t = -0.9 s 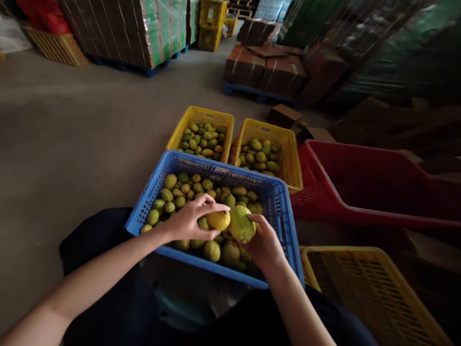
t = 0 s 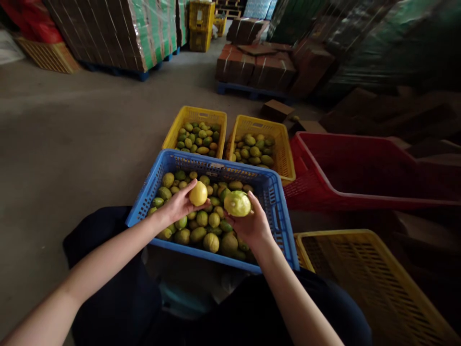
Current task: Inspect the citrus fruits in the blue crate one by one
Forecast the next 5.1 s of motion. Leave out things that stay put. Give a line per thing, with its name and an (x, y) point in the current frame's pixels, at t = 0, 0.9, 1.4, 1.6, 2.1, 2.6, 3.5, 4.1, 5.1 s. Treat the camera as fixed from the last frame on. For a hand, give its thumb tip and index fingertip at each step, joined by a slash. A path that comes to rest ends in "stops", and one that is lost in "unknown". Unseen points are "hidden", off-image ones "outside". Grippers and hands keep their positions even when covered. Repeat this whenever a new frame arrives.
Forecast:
large bumpy green citrus: (237, 204) (232, 208) (233, 207) (231, 209) (228, 209) (226, 210) (225, 210) (227, 213) (232, 212)
small smooth yellow lemon: (198, 193) (191, 194) (188, 196) (188, 198) (188, 197) (183, 192) (185, 191) (204, 201) (201, 207)
left hand: (196, 181)/(202, 185) (193, 182)/(197, 184) (191, 185)/(194, 188) (191, 186)/(195, 190) (190, 187)/(195, 189) (181, 183)/(188, 182) (184, 185)/(192, 184) (211, 202)/(209, 191) (200, 198)/(208, 199)
right hand: (242, 191)/(235, 196) (241, 204)/(230, 192) (241, 199)/(230, 197) (238, 201)/(229, 198) (236, 202)/(227, 200) (234, 202)/(226, 201) (231, 202)/(222, 201) (231, 201)/(230, 196) (235, 198)/(233, 197)

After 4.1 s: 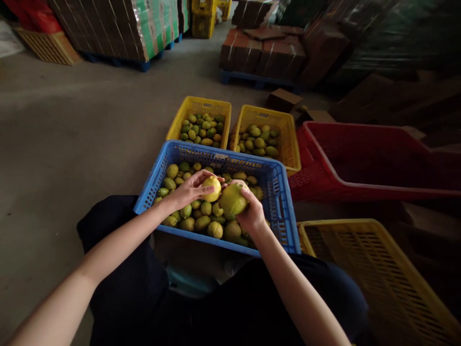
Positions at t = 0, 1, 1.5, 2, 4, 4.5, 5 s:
large bumpy green citrus: (233, 200) (238, 200) (230, 207) (232, 203) (222, 213) hidden hidden
small smooth yellow lemon: (210, 188) (207, 195) (203, 195) (202, 193) hidden hidden hidden
left hand: (217, 189)/(215, 178) (206, 186)/(214, 188) (203, 179)/(210, 191) (199, 175)/(215, 186) (191, 208)/(190, 200) (200, 211)/(194, 202) (195, 210)/(189, 204)
right hand: (237, 188)/(236, 183) (241, 187)/(238, 186) (236, 198)/(234, 201) (244, 183)/(235, 192) (224, 191)/(224, 187) unknown

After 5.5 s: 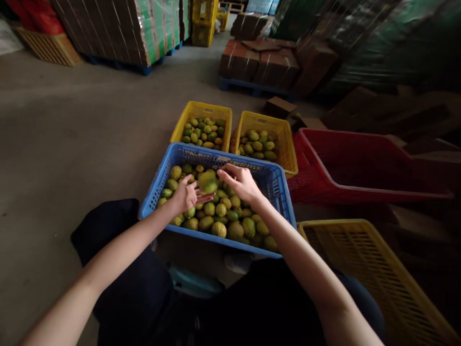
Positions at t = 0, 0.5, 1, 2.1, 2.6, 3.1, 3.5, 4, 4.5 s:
glossy green citrus: (208, 182) (184, 185) (177, 181) (203, 194) (205, 196) (207, 190) (206, 189) (210, 195) (215, 189)
oval yellow-green citrus: hidden hidden hidden (253, 208) (246, 211) (245, 206) (247, 206) (231, 192) (219, 216)
left hand: (194, 177)/(208, 181) (179, 175)/(188, 178) (174, 172)/(177, 174) (206, 182)/(211, 184) (209, 182)/(212, 187) (205, 180)/(211, 181) (205, 179)/(210, 180) (211, 184)/(220, 178) (210, 176)/(216, 183)
right hand: (218, 172)/(221, 179) (233, 195)/(224, 193) (227, 188)/(231, 185) (255, 193)/(251, 195) (245, 194)/(242, 197) (246, 191)/(243, 195) (248, 191)/(245, 195) (226, 196)/(229, 182) (207, 223)/(214, 204)

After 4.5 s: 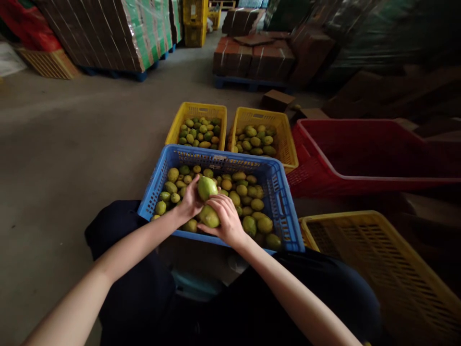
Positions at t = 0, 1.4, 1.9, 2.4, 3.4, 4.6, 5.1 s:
glossy green citrus: (207, 188) (206, 196) (207, 195) (210, 193) (193, 205) (212, 201) (214, 214)
oval yellow-green citrus: (210, 215) (224, 199) (225, 199) (228, 197) (213, 208) (246, 201) (228, 207)
left hand: (201, 175)/(208, 182) (203, 184)/(208, 193) (204, 181)/(211, 187) (216, 185)/(212, 187) (198, 225)/(194, 187) (214, 223)/(213, 182) (213, 236)/(214, 190)
right hand: (198, 223)/(204, 203) (225, 187)/(221, 199) (226, 190)/(222, 200) (224, 198)/(223, 199) (205, 217)/(210, 201) (264, 195)/(237, 199) (227, 214)/(225, 193)

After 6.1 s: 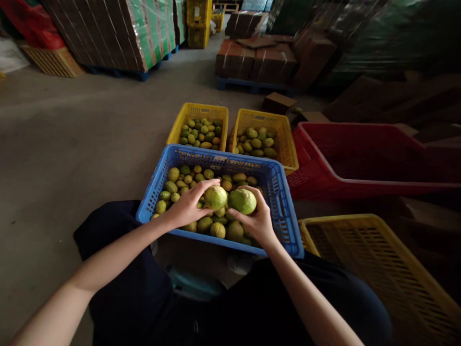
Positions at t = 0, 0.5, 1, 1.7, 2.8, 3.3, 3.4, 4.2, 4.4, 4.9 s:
glossy green citrus: (242, 201) (235, 205) (244, 202) (244, 209) (209, 273) hidden hidden hidden hidden hidden
oval yellow-green citrus: (215, 198) (216, 198) (210, 193) (200, 205) hidden hidden hidden hidden hidden hidden
bumpy yellow lemon: hidden hidden hidden hidden hidden hidden hidden (210, 195) (189, 185) (168, 182)
left hand: (216, 208)/(221, 183) (220, 215)/(220, 185) (200, 177)/(215, 181) (202, 196)/(210, 200) (184, 166)/(190, 166) (184, 169)/(188, 170) (185, 172)/(189, 173) (184, 177)/(187, 178) (181, 182)/(190, 182) (163, 174)/(173, 171)
right hand: (227, 211)/(240, 189) (241, 190)/(234, 194) (253, 188)/(241, 189) (247, 194)/(240, 195) (197, 252)/(200, 259) (249, 178)/(249, 179) (242, 189)/(244, 190) (209, 205)/(209, 190) (188, 199)/(187, 173) (211, 198)/(212, 194)

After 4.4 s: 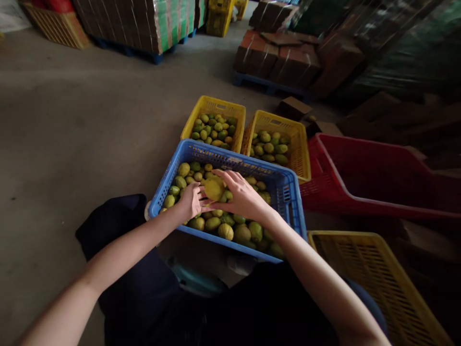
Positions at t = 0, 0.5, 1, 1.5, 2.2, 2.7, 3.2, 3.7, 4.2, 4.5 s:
bumpy yellow lemon: (213, 188) (187, 181) (175, 182) (210, 194) (217, 205) (208, 193) (222, 195) (231, 197) (231, 194) (230, 192)
mottled green citrus: hidden hidden (221, 192) (254, 193) (250, 218) (242, 211) (240, 207) (250, 203) (251, 200) (250, 199)
left hand: (200, 182)/(209, 184) (183, 172)/(193, 170) (170, 172)/(176, 172) (207, 183)/(214, 184) (220, 188)/(226, 201) (204, 185)/(213, 189) (227, 192)/(223, 183) (235, 206)/(231, 187) (226, 190)/(225, 184) (228, 190)/(228, 182)
right hand: (212, 204)/(212, 176) (221, 199)/(222, 195) (220, 197)/(223, 187) (248, 199)/(255, 180) (245, 226)/(255, 210) (243, 200)/(238, 205) (245, 202)/(240, 203) (249, 215)/(256, 197) (264, 205)/(253, 199) (262, 200)/(251, 197)

